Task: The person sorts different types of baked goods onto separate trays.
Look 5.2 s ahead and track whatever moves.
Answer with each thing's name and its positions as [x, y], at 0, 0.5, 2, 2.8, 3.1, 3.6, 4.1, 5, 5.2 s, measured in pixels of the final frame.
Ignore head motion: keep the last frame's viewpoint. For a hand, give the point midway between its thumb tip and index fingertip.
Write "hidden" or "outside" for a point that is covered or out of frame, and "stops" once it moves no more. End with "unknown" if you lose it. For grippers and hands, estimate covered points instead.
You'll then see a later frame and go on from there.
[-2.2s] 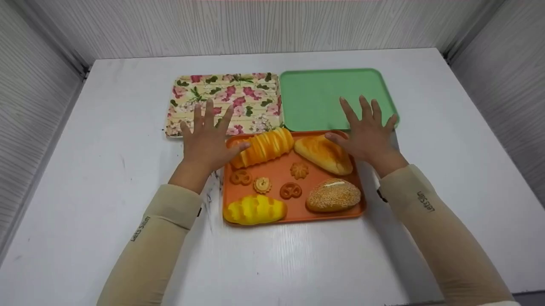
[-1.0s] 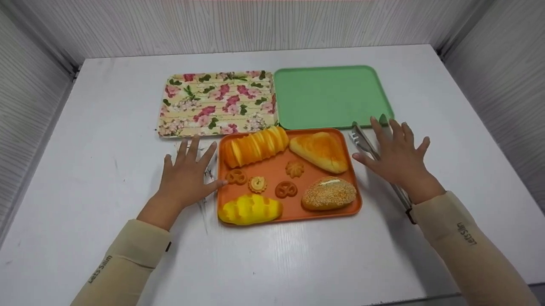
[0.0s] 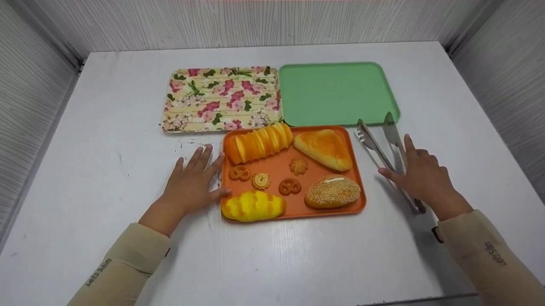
metal tongs: [392, 162] [392, 160] [400, 135] [364, 143] [358, 146] [358, 147] [359, 146] [374, 95] [380, 87]
triangular golden bread: [324, 149] [324, 149] [324, 149] [324, 149] [324, 149] [324, 149] [325, 150] [343, 99] [350, 91]
right hand: [389, 148] [388, 151] [396, 132] [363, 146] [358, 149] [355, 152] [360, 151] [378, 104] [382, 96]

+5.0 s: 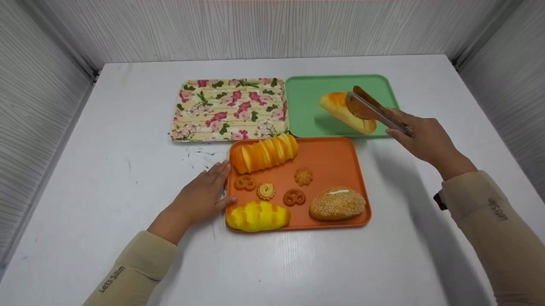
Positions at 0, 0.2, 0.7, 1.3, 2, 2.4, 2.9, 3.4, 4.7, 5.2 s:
metal tongs: [378, 111] [384, 103] [395, 94] [391, 91] [390, 91] [392, 91] [397, 82] [383, 95] [376, 177] [377, 196]
triangular golden bread: [348, 112] [355, 104] [372, 96] [370, 94] stops
right hand: [383, 117] [388, 109] [397, 99] [392, 94] [393, 93] [395, 92] [399, 85] [386, 99] [380, 177] [382, 191]

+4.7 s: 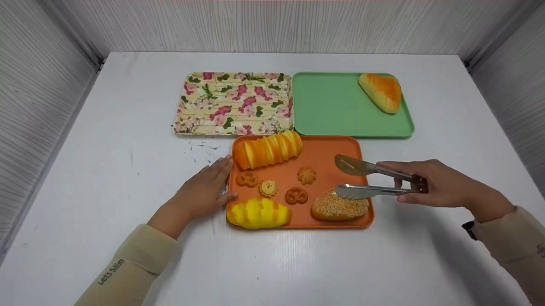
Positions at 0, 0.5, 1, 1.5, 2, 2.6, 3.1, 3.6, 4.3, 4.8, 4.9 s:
metal tongs: [381, 179] [381, 198] [380, 201] [386, 175] [397, 141] [406, 119] [415, 117] [417, 117] [418, 119] [423, 115] [425, 112]
oval sesame bread: [340, 206] [340, 206] [340, 209] [344, 180] [354, 141] [374, 118] [384, 117] stops
right hand: [385, 179] [386, 194] [386, 197] [391, 176] [400, 144] [411, 121] [418, 119] [421, 120] [422, 122] [427, 118] [429, 116]

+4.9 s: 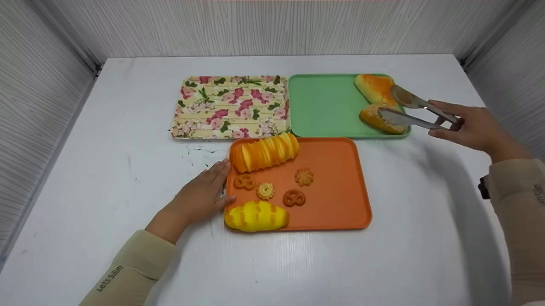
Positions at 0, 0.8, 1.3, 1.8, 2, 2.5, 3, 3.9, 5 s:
metal tongs: [421, 112] [376, 118] [340, 135] [323, 141] [317, 142] [315, 144] [317, 146] [351, 108] [367, 95]
long orange striped bread: [265, 152] [265, 152] [265, 152] [265, 152] [265, 152] [265, 153] [267, 153] [302, 99] [331, 88]
right hand: [425, 116] [380, 120] [344, 132] [326, 137] [322, 137] [321, 140] [325, 144] [356, 111] [369, 98]

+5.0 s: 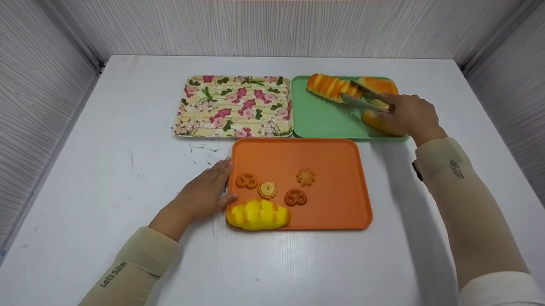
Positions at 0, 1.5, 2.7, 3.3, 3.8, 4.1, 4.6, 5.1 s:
metal tongs: [369, 98] [376, 91] [319, 162] [298, 194] [294, 203] [292, 206] [298, 193] [323, 148]
yellow ridged bread: [258, 215] [258, 215] [258, 215] [258, 215] [258, 215] [257, 215] [260, 200] [286, 147]
right hand: [371, 100] [380, 92] [323, 158] [303, 190] [299, 198] [297, 200] [305, 189] [329, 149]

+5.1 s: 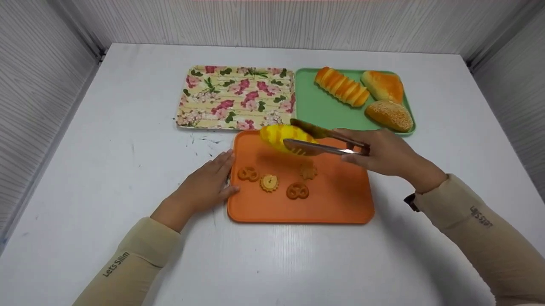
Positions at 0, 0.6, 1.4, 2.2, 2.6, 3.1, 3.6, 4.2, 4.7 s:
metal tongs: [327, 142] [349, 114] [354, 116] [354, 114] [348, 138] [341, 156] [337, 163] [333, 165] [331, 166]
yellow ridged bread: [289, 139] [322, 107] [330, 112] stops
right hand: [333, 143] [355, 117] [361, 118] [360, 119] [351, 138] [345, 155] [341, 162] [337, 162] [336, 163]

